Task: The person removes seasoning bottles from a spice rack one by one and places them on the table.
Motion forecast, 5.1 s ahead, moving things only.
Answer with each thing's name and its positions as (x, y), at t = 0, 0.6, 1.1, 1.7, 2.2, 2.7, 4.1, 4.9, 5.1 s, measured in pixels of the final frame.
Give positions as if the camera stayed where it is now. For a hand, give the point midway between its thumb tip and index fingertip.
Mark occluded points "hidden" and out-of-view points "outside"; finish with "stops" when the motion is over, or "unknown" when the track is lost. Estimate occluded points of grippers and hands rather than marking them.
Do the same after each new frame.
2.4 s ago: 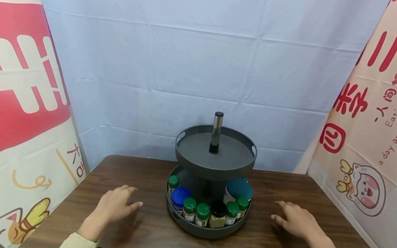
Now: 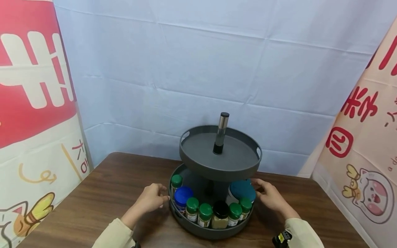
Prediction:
white seasoning pot with teal lid: (242, 192) (242, 192) (239, 193) (236, 194) (235, 193) (234, 193) (245, 186) (267, 187) (272, 188)
right hand: (256, 185) (256, 185) (255, 187) (254, 191) (255, 196) (254, 196) (265, 188) (287, 193) (292, 194)

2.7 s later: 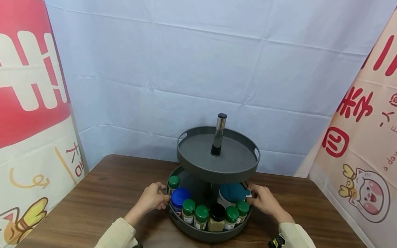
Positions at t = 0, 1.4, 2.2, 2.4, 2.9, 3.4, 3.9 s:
white seasoning pot with teal lid: (233, 195) (243, 188) (265, 188) (270, 189) (277, 194) (277, 198) (275, 200)
right hand: (252, 197) (263, 189) (285, 193) (290, 195) (296, 199) (298, 204) (295, 207)

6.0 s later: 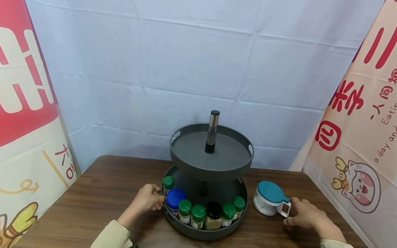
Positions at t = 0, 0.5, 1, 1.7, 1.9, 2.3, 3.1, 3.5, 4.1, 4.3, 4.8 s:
green-capped bottle of yellowish seasoning: (238, 207) (238, 207) (238, 207) (238, 207) (238, 207) (238, 207) (237, 207) (239, 205) (244, 200) (246, 200) (264, 203)

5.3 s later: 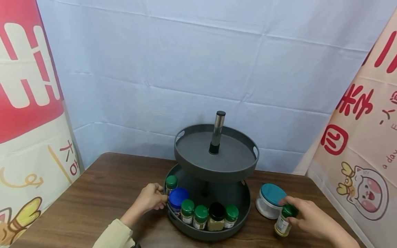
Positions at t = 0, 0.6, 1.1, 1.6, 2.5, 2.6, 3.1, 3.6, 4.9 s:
green-capped bottle of yellowish seasoning: (286, 220) (305, 225) (308, 220) (306, 216) stops
right hand: (286, 213) (305, 217) (310, 212) (308, 209) (307, 204) (306, 203) (298, 202) (277, 205) (231, 215)

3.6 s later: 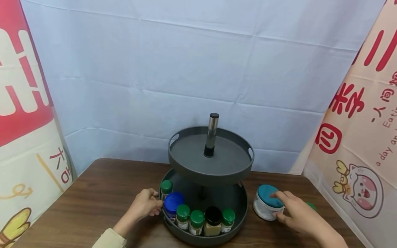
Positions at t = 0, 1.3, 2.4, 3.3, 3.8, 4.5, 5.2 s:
green-capped bottle with white label: (228, 220) (227, 221) (234, 215) (247, 211) (256, 212) (263, 217) (264, 216)
right hand: (274, 206) (228, 219) (236, 208) (250, 203) (260, 205) (263, 210) (264, 209)

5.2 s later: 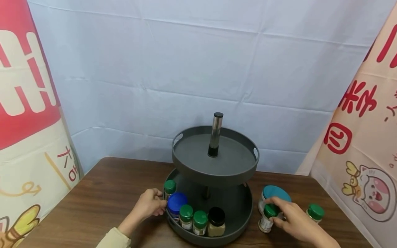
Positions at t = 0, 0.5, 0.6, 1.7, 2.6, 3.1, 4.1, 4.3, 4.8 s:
right hand: (269, 211) (271, 209) (271, 209) (273, 209) (270, 212) (252, 212) (223, 213) (219, 215) (213, 222)

